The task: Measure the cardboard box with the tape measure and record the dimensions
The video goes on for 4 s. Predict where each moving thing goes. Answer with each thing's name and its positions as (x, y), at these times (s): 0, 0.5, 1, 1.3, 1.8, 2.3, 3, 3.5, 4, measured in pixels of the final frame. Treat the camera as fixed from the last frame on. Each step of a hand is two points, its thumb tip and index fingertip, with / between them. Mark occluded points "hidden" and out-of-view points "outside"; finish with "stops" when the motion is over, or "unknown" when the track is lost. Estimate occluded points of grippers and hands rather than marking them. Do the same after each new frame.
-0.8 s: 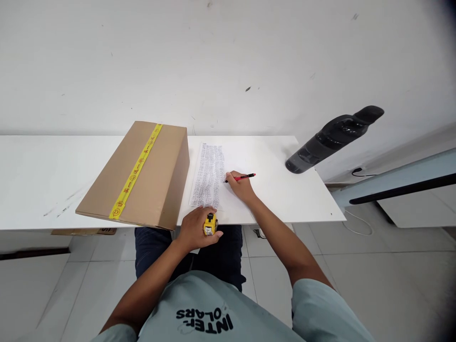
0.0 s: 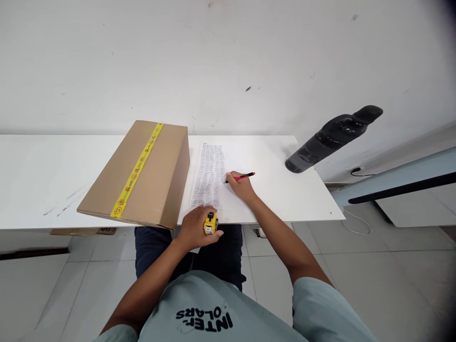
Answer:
yellow tape measure: (210, 223) (211, 224) (210, 224) (210, 225) (197, 276) (227, 241) (182, 210) (170, 244) (163, 305)
red and black pen: (240, 177) (241, 176) (241, 181) (223, 178) (219, 184) stops
left hand: (218, 232)/(216, 212) (218, 233)/(216, 213) (217, 232)/(215, 213) (220, 238)/(216, 217) (201, 315)/(198, 264) (21, 223)/(43, 212) (70, 207)/(96, 191) (81, 218)/(73, 212) unknown
right hand: (227, 173)/(231, 183) (228, 173)/(233, 183) (229, 173)/(228, 179) (231, 174)/(228, 166) (200, 298)/(187, 263) (212, 252)/(223, 226) (175, 219)/(183, 192) (148, 253)/(165, 230) (145, 340)/(169, 270)

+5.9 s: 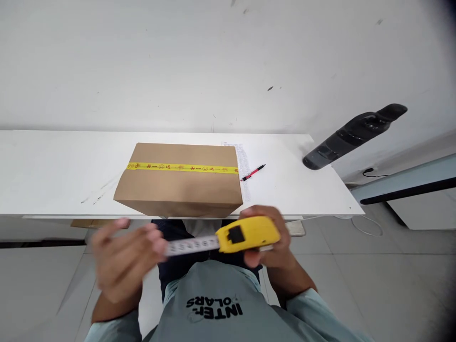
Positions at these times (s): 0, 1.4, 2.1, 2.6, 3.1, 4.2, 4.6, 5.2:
cardboard box with yellow tape: (182, 178) (182, 178) (177, 188) (188, 196) (168, 163) stops
yellow tape measure: (249, 234) (227, 251) (253, 219) (222, 251) (200, 259) (238, 180) (241, 189) (227, 241)
right hand: (247, 263)/(243, 211) (232, 283)/(229, 243) (253, 226)/(241, 211) (215, 270)/(208, 238) (209, 287)/(199, 253) (236, 186)/(236, 167) (239, 199)/(241, 182) (236, 263)/(224, 229)

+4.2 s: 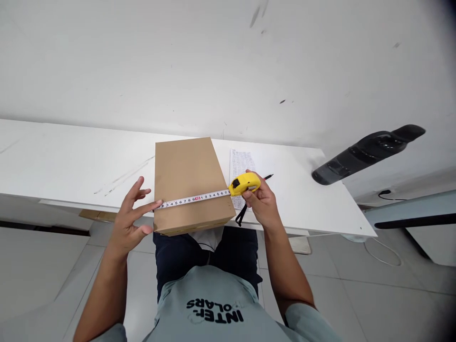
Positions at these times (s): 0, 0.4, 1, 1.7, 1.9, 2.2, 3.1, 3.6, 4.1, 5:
yellow tape measure: (244, 183) (247, 192) (229, 239) (193, 186) (192, 179) stops
red and black pen: (265, 179) (265, 179) (265, 179) (255, 179) (255, 178) (277, 169) (279, 181) stops
left hand: (153, 226)/(160, 204) (153, 212)/(160, 206) (229, 255)/(233, 240) (199, 190)/(191, 168) (197, 183)/(185, 162) (198, 184)/(177, 154) (196, 184)/(186, 160) stops
right hand: (242, 190)/(243, 172) (244, 201)/(248, 187) (236, 260)/(227, 229) (267, 180)/(260, 177) (268, 179)/(262, 177) (269, 167)/(265, 170) (262, 175)/(270, 185) (263, 175)/(269, 185) stops

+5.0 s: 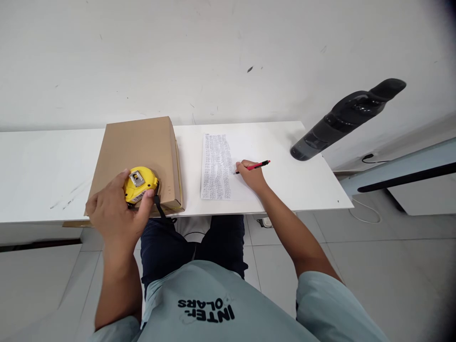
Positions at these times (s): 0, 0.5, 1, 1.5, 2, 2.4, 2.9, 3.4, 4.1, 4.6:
cardboard box with yellow tape: (138, 162) (138, 162) (138, 162) (138, 162) (138, 162) (138, 162) (138, 162) (138, 162) (138, 162) (149, 172)
yellow tape measure: (141, 185) (140, 185) (154, 268) (155, 255) (136, 271) (169, 208) (172, 201) (212, 188) (207, 252) (249, 221)
red and black pen: (253, 166) (253, 168) (234, 179) (226, 171) stops
left hand: (150, 190)/(128, 169) (141, 200)/(116, 173) (137, 294)/(129, 257) (155, 280)/(137, 265) (59, 290)/(57, 292) (39, 209)/(45, 202) (48, 218)/(77, 202) (119, 228)/(109, 219) (191, 253)/(190, 244) (181, 207)/(170, 194)
right hand: (237, 163)/(243, 173) (237, 165)/(247, 174) (231, 170)/(228, 167) (162, 266)/(164, 223) (141, 286)/(152, 239) (169, 220)/(184, 189) (172, 210)/(181, 183) (206, 193)/(222, 169) (201, 262)/(217, 232) (253, 219)/(258, 210)

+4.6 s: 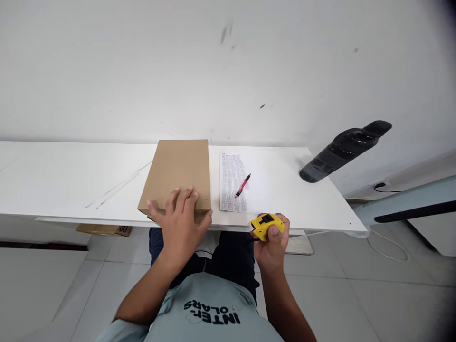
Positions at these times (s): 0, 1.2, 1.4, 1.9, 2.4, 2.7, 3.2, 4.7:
cardboard box with yellow tape: (178, 179) (167, 182) stops
yellow tape measure: (267, 226) (189, 234) (194, 232) (234, 202) (223, 192) (224, 193) (226, 191) (209, 246)
left hand: (207, 209)/(199, 197) (168, 245)/(172, 242) (175, 249)/(174, 243) (90, 192)/(89, 185) (106, 193)/(112, 184) (117, 197)/(114, 185) (111, 193)/(113, 184) (130, 199)/(121, 191)
right hand: (273, 222)/(274, 218) (183, 237)/(193, 216) (188, 235)/(196, 216) (232, 204)/(247, 193) (226, 200)/(229, 185) (227, 200)/(229, 186) (229, 199)/(230, 183) (206, 238)/(201, 218)

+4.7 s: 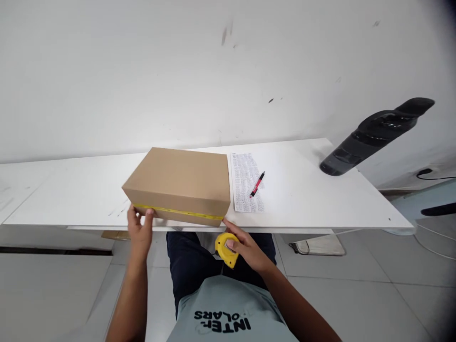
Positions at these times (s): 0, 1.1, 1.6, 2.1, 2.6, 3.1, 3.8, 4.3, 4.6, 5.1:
cardboard box with yellow tape: (181, 184) (199, 191) stops
yellow tape measure: (227, 249) (220, 271) (283, 211) (254, 210) (253, 208) (253, 207) (253, 255) (260, 247) (253, 221) (235, 230)
red and black pen: (257, 184) (257, 184) (257, 184) (257, 184) (257, 184) (257, 184) (257, 184) (257, 184) (255, 186) (267, 199)
handwritten sheet of paper: (254, 181) (254, 181) (254, 181) (254, 181) (254, 181) (254, 181) (254, 181) (254, 181) (254, 181) (242, 193)
left hand: (147, 205)/(138, 198) (202, 306)/(211, 308) unknown
right hand: (224, 241)/(217, 220) (222, 310)/(206, 245) (276, 222)/(295, 197) (251, 220)/(264, 194) (249, 217)/(263, 190) (251, 215)/(263, 190) (261, 267)/(257, 236) (294, 198)/(280, 196) (265, 178)/(257, 174) (246, 190)/(244, 193)

